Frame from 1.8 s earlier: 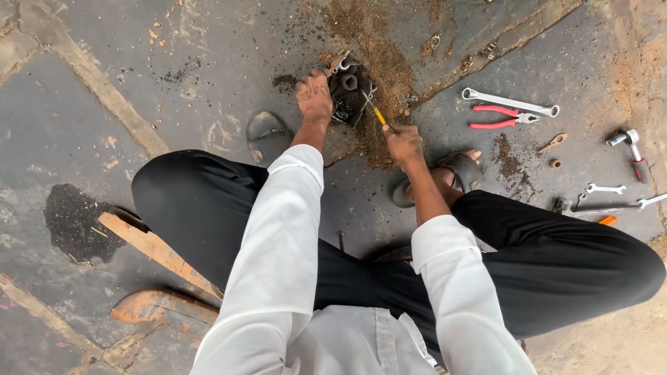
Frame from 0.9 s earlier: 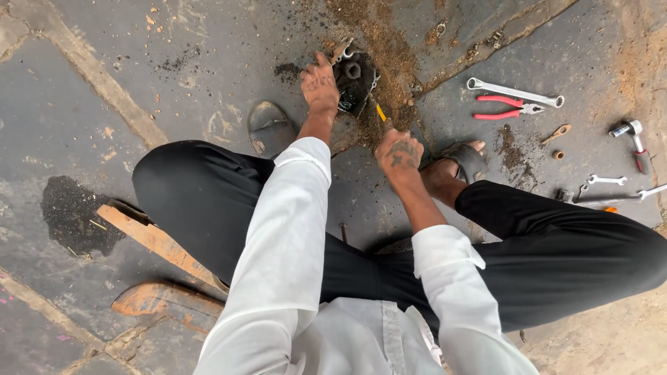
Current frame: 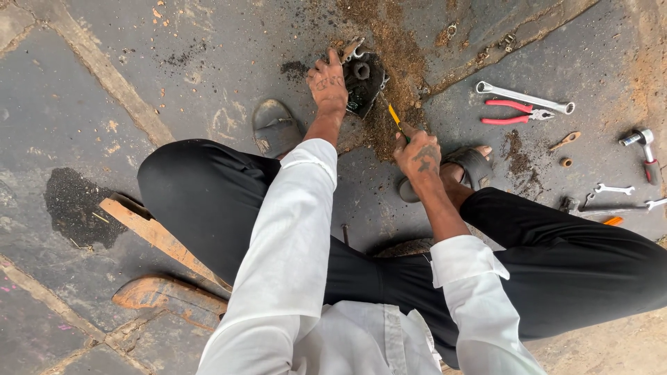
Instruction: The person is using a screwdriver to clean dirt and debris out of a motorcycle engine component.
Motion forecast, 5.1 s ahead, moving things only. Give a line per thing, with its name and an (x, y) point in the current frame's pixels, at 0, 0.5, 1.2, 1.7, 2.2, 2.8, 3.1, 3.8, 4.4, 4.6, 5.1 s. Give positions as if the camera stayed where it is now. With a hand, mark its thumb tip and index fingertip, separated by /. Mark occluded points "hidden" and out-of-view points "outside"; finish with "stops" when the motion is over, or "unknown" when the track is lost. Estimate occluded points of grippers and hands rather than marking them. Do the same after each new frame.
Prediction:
yellow and green screwdriver: (395, 116) (394, 116) (383, 113) (375, 132) (371, 118) (371, 123) (379, 115) (360, 114) (378, 113) (364, 119) (373, 115)
left hand: (335, 81)/(327, 52) (334, 81)/(327, 52) (333, 83)/(329, 56) (326, 82)/(329, 58) (326, 82)/(328, 59) (326, 80)/(329, 50) (327, 85)/(328, 52) (337, 91)/(319, 68) (336, 95)/(318, 70) (337, 89)/(316, 56) (338, 97)/(321, 73)
right hand: (401, 134)/(403, 122) (400, 133)/(402, 122) (391, 140)/(391, 128) (383, 145)/(385, 137) (373, 134)/(379, 124) (376, 139)/(379, 130) (376, 133)/(381, 121) (369, 133)/(373, 124) (381, 129)/(384, 122) (370, 131)/(372, 125) (377, 129)/(373, 124)

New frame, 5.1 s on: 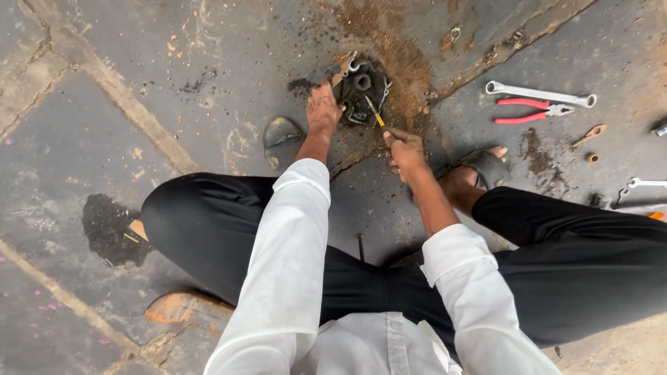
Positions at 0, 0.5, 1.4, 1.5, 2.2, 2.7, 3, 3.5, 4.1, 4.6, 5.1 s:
greasy metal engine cover: (362, 90) (361, 83) (360, 88) (364, 89) (379, 108) (354, 92) (361, 77) (335, 114) (346, 109) stops
yellow and green screwdriver: (380, 121) (371, 127) (387, 125) (413, 100) (659, 60) outside (640, 30) (460, 93) (386, 130) (375, 136) (384, 128)
left hand: (347, 105)/(330, 83) (342, 105)/(326, 84) (342, 99)/(324, 87) (349, 100)/(341, 97) (359, 121)/(359, 122) (341, 129)/(360, 98) (357, 116)/(352, 73) (329, 119)/(310, 101) (341, 95)/(324, 90) (340, 105)/(334, 116) (339, 108)/(325, 114)
right hand: (385, 134)/(381, 130) (375, 142)/(375, 138) (392, 136)/(392, 129) (418, 121)/(421, 109) (645, 91)/(660, 46) (663, 76)/outside (640, 65)/(658, 27) (476, 111)/(478, 93) (394, 143)/(396, 132) (382, 149)/(384, 142) (394, 144)/(401, 140)

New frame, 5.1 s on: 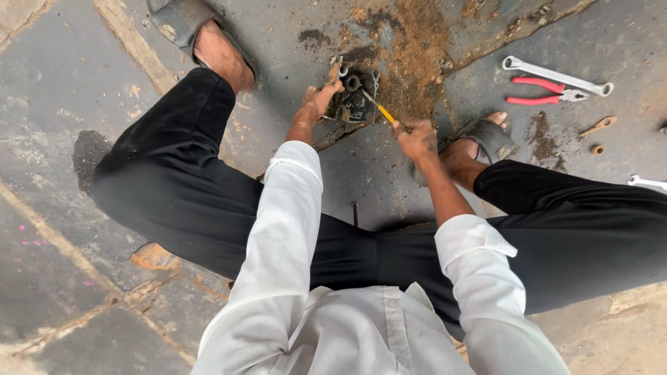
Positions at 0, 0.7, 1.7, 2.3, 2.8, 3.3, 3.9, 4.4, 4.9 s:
greasy metal engine cover: (352, 94) (351, 90) (354, 82) (349, 71) (360, 68) (353, 84) stops
yellow and green screwdriver: (387, 115) (392, 111) (382, 105) (387, 87) (391, 86) (383, 109) (388, 104) (385, 104) (380, 98)
left hand: (343, 89)/(329, 94) (345, 85)/(324, 88) (345, 64)/(340, 77) (366, 46)/(326, 49) (375, 42)/(344, 43) (358, 62)/(316, 65) (364, 63)/(333, 57) (364, 66)/(339, 57) (358, 68)/(330, 61)
right hand: (394, 132)/(402, 129) (399, 127)/(403, 117) (390, 121)/(394, 109) (406, 106)/(413, 107) (396, 111)/(395, 109) (391, 129)/(390, 116) (396, 120)/(398, 111) (392, 115)/(398, 109) (385, 116)/(387, 113)

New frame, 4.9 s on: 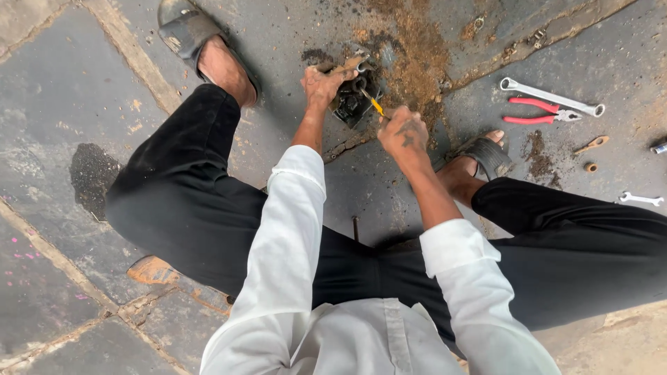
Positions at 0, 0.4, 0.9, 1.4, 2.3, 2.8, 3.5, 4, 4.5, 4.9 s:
greasy metal engine cover: (353, 93) (352, 88) (361, 81) (364, 82) (359, 87) (360, 81) (353, 79) (347, 99) (368, 90) (370, 87)
yellow and green screwdriver: (377, 107) (365, 106) (383, 111) (374, 109) (372, 110) (368, 99) (371, 95) (368, 117) (385, 126) (381, 127)
left hand: (355, 78)/(327, 71) (358, 70)/(336, 64) (372, 61)/(338, 62) (377, 63)/(350, 65) (379, 71)/(348, 59) (377, 65)/(339, 57) (369, 72)/(331, 60) (369, 89)/(343, 75) (370, 92)/(356, 65) (349, 89)/(348, 76)
right hand: (383, 124)/(384, 122) (371, 130)/(373, 128) (387, 133)/(390, 121) (366, 139)/(372, 130) (373, 132)/(371, 130) (366, 119)/(364, 126) (377, 115)/(377, 118) (377, 138)/(377, 127) (393, 138)/(395, 133) (386, 145)/(393, 138)

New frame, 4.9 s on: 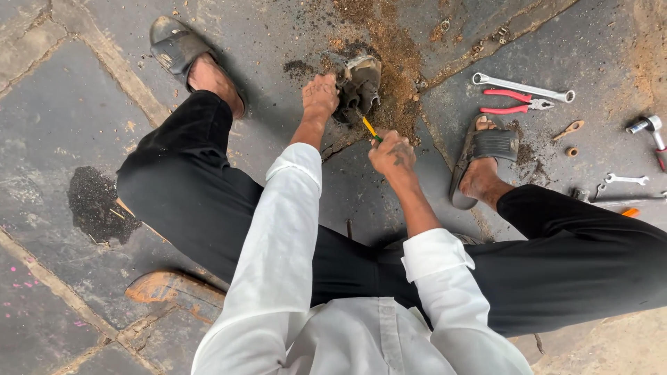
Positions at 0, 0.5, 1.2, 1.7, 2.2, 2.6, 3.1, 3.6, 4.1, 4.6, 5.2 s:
greasy metal engine cover: (356, 90) (365, 86) (366, 81) (360, 84) (347, 82) (348, 80) (347, 85) (348, 77) stops
yellow and green screwdriver: (369, 126) (373, 123) (370, 119) (371, 128) (365, 122) (355, 122) (356, 112) (358, 112) (358, 119) (353, 114) (352, 121)
left hand: (336, 93)/(334, 80) (339, 91)/(336, 83) (343, 78)/(341, 79) (335, 92)/(335, 77) (337, 106)/(327, 77) (331, 106)/(331, 72) (334, 108)/(332, 80) (333, 101)/(332, 76) (326, 99)/(327, 76) (327, 96)/(325, 77) (326, 93)/(324, 76)
right hand: (375, 143)/(382, 136) (375, 143)/(377, 140) (379, 155)/(378, 132) (373, 140)/(378, 136) (368, 138)/(374, 134) (358, 138)/(361, 129) (356, 136)/(359, 129) (363, 135)/(363, 128) (361, 141)/(361, 131) (356, 136)/(357, 126) (354, 140)/(357, 135)

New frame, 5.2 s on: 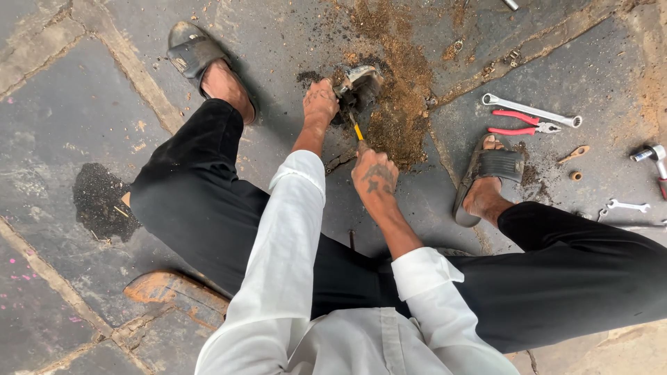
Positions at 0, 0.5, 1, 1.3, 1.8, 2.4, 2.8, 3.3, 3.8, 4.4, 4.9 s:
greasy metal engine cover: (356, 92) (355, 89) (356, 95) (359, 94) (358, 86) (358, 89) (356, 88) (353, 88) (355, 88) (355, 87) (346, 74)
yellow and green screwdriver: (359, 132) (361, 128) (364, 132) (365, 129) (363, 130) (365, 127) (369, 130) (367, 131) (369, 124) (358, 130) (386, 122)
left hand: (334, 103)/(333, 87) (333, 104)/(331, 89) (330, 102)/(331, 91) (331, 103)/(329, 91) (339, 104)/(332, 97) (340, 106)/(331, 98) (339, 105)/(329, 97) (338, 108)/(328, 94) (337, 105)/(332, 105) (344, 105)/(337, 104) (325, 106)/(330, 78)
right hand: (359, 150)/(363, 146) (364, 150)/(365, 139) (368, 145)/(371, 135) (368, 145)/(371, 135) (363, 153)/(368, 143) (367, 150)/(370, 142) (371, 142)/(374, 134) (378, 142)/(376, 137) (372, 139)/(372, 135) (360, 141)/(365, 133) (391, 137)/(396, 127)

